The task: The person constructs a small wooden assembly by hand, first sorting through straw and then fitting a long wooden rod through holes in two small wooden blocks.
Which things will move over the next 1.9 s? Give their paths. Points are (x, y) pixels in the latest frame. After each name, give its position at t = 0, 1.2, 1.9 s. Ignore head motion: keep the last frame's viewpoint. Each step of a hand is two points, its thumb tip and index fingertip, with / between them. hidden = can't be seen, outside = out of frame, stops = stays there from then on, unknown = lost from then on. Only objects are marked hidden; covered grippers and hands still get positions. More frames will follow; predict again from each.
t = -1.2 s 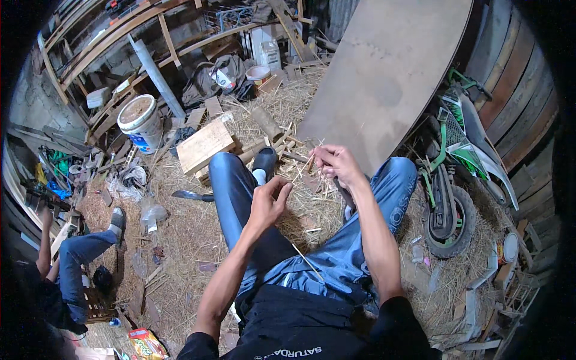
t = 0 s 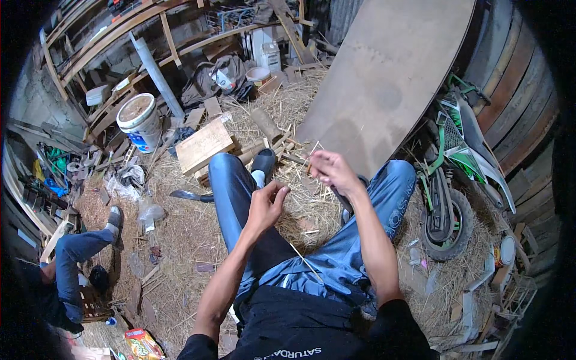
small dark tool: (322, 162) hidden (331, 153)
right hand: (314, 159)/(309, 162) (336, 142)/(333, 144) (322, 156)/(325, 145)

